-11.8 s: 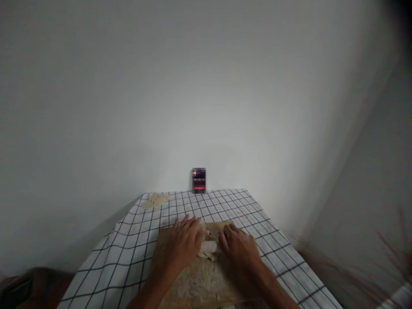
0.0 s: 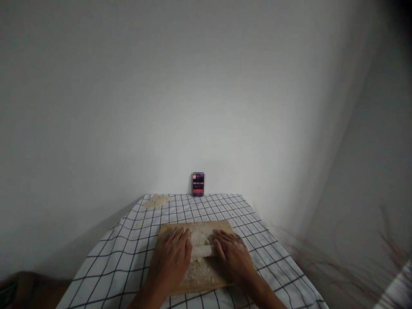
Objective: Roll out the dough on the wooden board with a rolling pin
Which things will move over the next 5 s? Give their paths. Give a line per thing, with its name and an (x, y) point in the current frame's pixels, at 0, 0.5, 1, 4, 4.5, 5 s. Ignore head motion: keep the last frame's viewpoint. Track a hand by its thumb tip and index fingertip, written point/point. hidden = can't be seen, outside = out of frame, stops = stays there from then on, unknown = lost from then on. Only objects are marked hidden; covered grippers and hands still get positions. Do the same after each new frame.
wooden rolling pin: (202, 251) (199, 238) (201, 244) (201, 236) (200, 236) (197, 230)
left hand: (188, 244)/(192, 234) (189, 222)/(188, 230) (189, 238)/(194, 234) (188, 228)/(190, 227) (191, 228)/(191, 225) unknown

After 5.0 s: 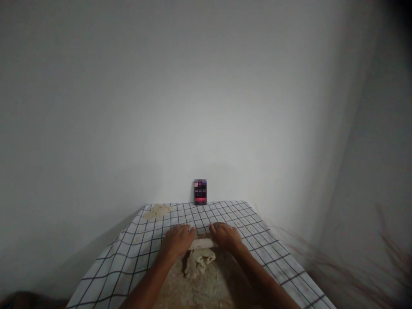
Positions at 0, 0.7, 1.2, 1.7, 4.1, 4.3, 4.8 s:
wooden rolling pin: (202, 243) (206, 260) (203, 241) (205, 254) (206, 253) (205, 253) (214, 230)
right hand: (212, 226)/(214, 233) (218, 252)/(213, 250) (212, 224)/(214, 231) (220, 243)/(215, 243) (219, 248)/(217, 250) (217, 248)/(217, 251) (221, 240)/(226, 248)

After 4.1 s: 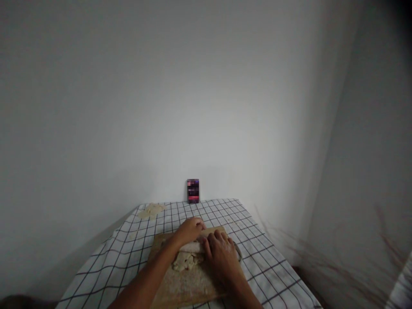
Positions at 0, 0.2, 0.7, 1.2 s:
wooden rolling pin: (195, 247) (193, 246) (203, 225) (208, 222)
right hand: (207, 242)/(205, 244) (205, 241)/(206, 245) (209, 234)/(214, 242) (214, 231)/(215, 241)

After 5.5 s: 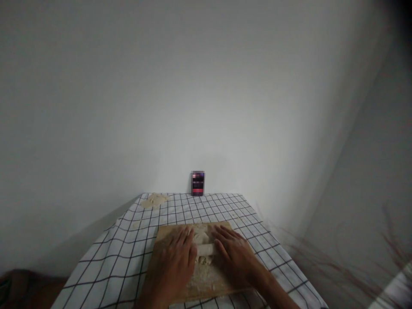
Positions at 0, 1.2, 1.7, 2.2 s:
wooden rolling pin: (205, 250) (199, 230) (201, 236) (203, 245)
left hand: (195, 249)/(197, 233) (185, 222)/(187, 222) (189, 227)/(190, 219) (192, 242)/(194, 231)
right hand: (217, 242)/(209, 235) (205, 219)/(203, 221) (211, 222)/(209, 218) (214, 235)/(210, 233)

